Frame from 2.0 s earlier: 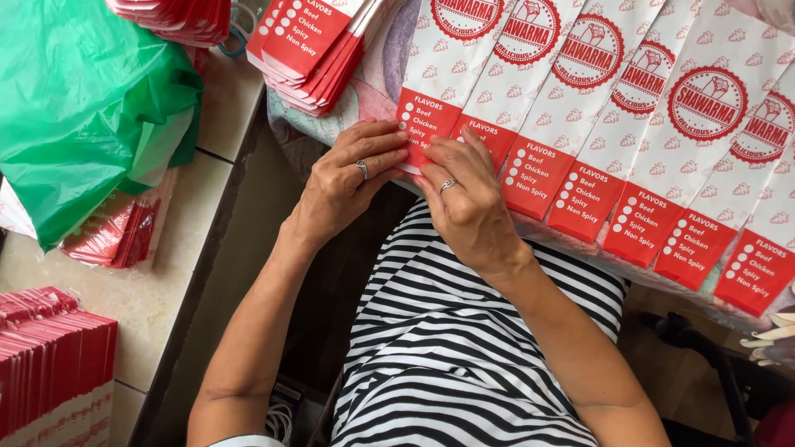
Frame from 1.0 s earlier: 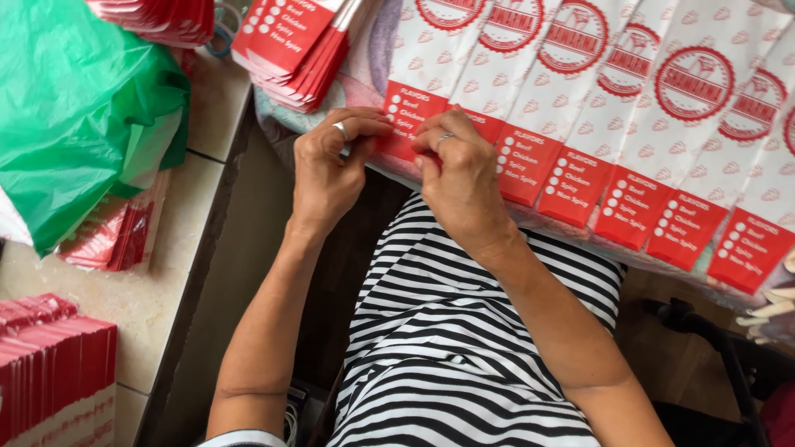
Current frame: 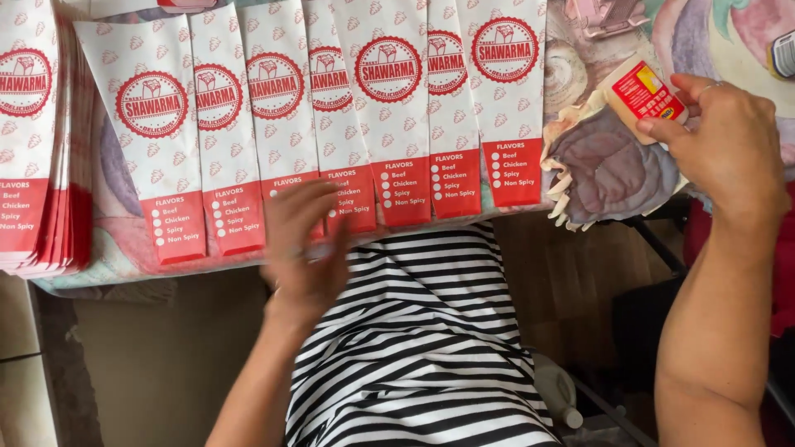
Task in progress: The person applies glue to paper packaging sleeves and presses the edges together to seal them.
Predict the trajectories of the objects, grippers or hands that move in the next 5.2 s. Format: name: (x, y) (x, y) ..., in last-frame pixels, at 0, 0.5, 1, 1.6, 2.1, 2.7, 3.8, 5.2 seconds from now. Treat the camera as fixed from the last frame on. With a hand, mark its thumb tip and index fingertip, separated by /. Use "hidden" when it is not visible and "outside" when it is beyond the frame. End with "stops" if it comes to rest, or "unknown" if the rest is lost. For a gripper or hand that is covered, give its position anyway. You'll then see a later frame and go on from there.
white glue bottle with red nozzle: (648, 104) (708, 129) (595, 179) (604, 181) (607, 181) (562, 186) (583, 182) (485, 190)
left hand: (344, 217)/(337, 203) (489, 180)/(494, 176) (486, 208)/(499, 173) (483, 201)/(497, 173) (501, 205)/(497, 174) (470, 182)/(492, 171) (435, 185)/(438, 187) (419, 220)/(438, 183)
right hand: (640, 125)/(678, 78) (693, 139)/(740, 100) (575, 193)/(615, 174) (586, 191)/(626, 174) (591, 190)/(629, 176) (551, 198)/(584, 185) (576, 196)/(614, 161) (488, 203)/(514, 173)

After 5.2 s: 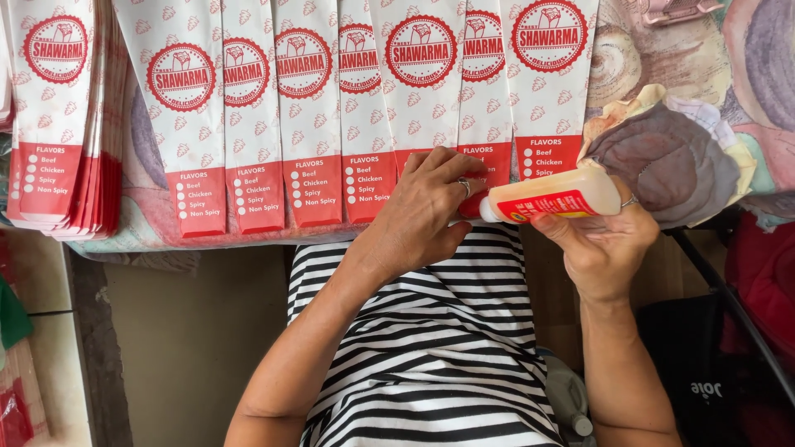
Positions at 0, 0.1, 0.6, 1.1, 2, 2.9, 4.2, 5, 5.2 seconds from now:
white glue bottle with red nozzle: (549, 200) (563, 199) (572, 200) (615, 199) (557, 201) (548, 205) (540, 205) (553, 204) (561, 200)
left hand: (461, 221)/(487, 184) (474, 217)/(487, 186) (464, 188)/(485, 186) (453, 190)/(481, 187) (454, 185)/(482, 186) (422, 210)/(424, 191) (422, 219)/(420, 193) (397, 195)/(420, 186) (393, 195)/(409, 184)
right hand: (540, 211)/(572, 182) (554, 208)/(587, 177) (560, 207)/(596, 182) (600, 209)/(626, 200) (548, 209)/(584, 179) (539, 211)/(568, 193) (523, 211)/(558, 189) (537, 212)/(569, 195) (547, 212)/(576, 197)

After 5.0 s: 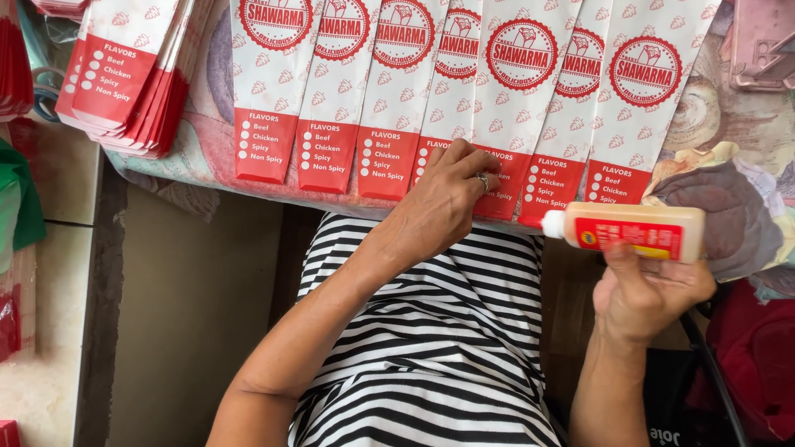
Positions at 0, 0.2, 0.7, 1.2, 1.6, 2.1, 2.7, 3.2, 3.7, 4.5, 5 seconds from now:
white glue bottle with red nozzle: (626, 231) (641, 229) (536, 205) (527, 203) (540, 211) (556, 211) (502, 186) (425, 179) (482, 190) (507, 181) (395, 167)
left hand: (472, 187)/(497, 184) (469, 187)/(488, 180) (425, 208)/(434, 182) (434, 218)/(433, 183) (434, 194)/(429, 184) (419, 190)/(436, 181) (370, 176)/(367, 175) (343, 210)/(373, 167) (359, 192)/(373, 173) (332, 174)/(356, 169) (304, 194)/(313, 166)
right hand: (610, 235)/(643, 226) (627, 237)/(653, 229) (523, 212)/(559, 194) (512, 209)/(544, 197) (528, 216)/(566, 196) (544, 216)/(580, 195) (489, 193)/(522, 178) (416, 190)/(444, 165) (469, 194)/(503, 179) (499, 194)/(537, 162) (389, 185)/(412, 156)

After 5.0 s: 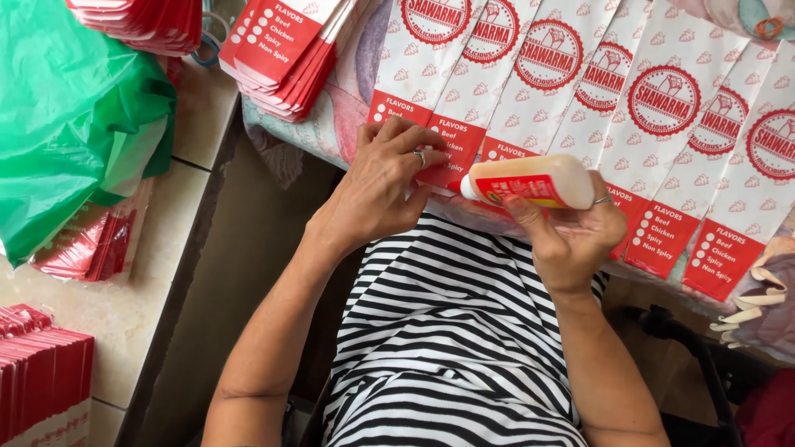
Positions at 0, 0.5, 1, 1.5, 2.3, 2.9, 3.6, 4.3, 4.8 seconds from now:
white glue bottle with red nozzle: (527, 184) (540, 177) (670, 236) (679, 260) (683, 291) (651, 275) (595, 208) (590, 206) (582, 208)
left hand: (427, 189)/(447, 165) (414, 189)/(430, 154) (434, 181)/(455, 145) (429, 188)/(448, 154) (435, 192)/(453, 157) (432, 192)/(452, 155) (435, 192)/(450, 150) stops
right hand: (515, 199)/(547, 178) (526, 194)/(558, 172) (675, 254)/(696, 220) (686, 280)/(712, 244) (700, 307)/(724, 267) (659, 293)/(675, 256) (583, 228)/(596, 199) (576, 226)/(594, 194) (565, 222)/(623, 191)

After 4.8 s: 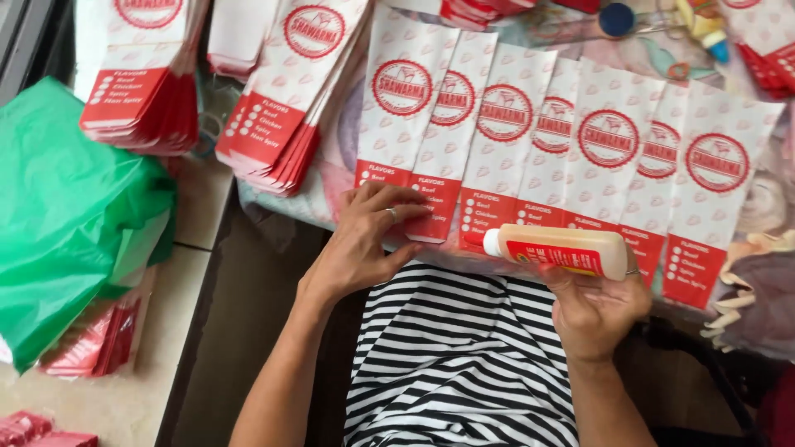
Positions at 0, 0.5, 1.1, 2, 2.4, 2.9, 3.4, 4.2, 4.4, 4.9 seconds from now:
white glue bottle with red nozzle: (556, 251) (500, 239) (474, 226) (472, 203) (492, 204) (466, 200) (403, 197) (419, 204) (399, 201) (495, 219)
red and white shawarma paper sleeve: (396, 113) (396, 113) (396, 113) (369, 126) (392, 117) (391, 117) (392, 115) (392, 118) (391, 118) (367, 134)
left hand: (422, 247)/(430, 215) (415, 232)/(417, 216) (397, 212)/(418, 206) (342, 199)/(337, 193) (379, 202)/(372, 186) (356, 210)/(355, 202) (349, 234)/(356, 203) (349, 219)/(355, 206) (340, 220)/(355, 206) (305, 241)/(328, 232)
right hand: (544, 266)/(589, 232) (489, 257)/(517, 233) (462, 244)/(488, 219) (469, 218)/(495, 191) (485, 212)/(517, 182) (461, 215)/(486, 185) (400, 215)/(418, 191) (414, 223)/(435, 200) (396, 220)/(417, 200) (495, 238)/(510, 210)

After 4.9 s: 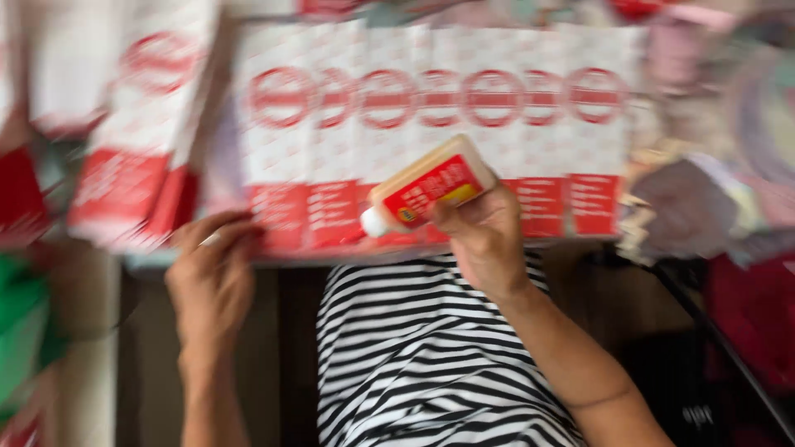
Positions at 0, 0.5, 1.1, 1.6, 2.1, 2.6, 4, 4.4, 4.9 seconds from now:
white glue bottle with red nozzle: (426, 189) (770, 175) outside stops
left hand: (236, 244)/(260, 230) (241, 237)/(236, 221) (633, 242)/(657, 224) (620, 237)/(627, 229) (627, 225)/(609, 228) (613, 224)/(612, 213) (605, 224)/(607, 217) (602, 225)/(611, 215) (665, 225)/(699, 211)
right hand: (433, 208)/(445, 177) (783, 160)/outside (664, 248)/(695, 208) (665, 233)/(668, 230) (660, 228)/(663, 231) (650, 219)/(681, 208) (663, 216)/(675, 204) (672, 216)/(689, 204) (715, 220)/(737, 213)

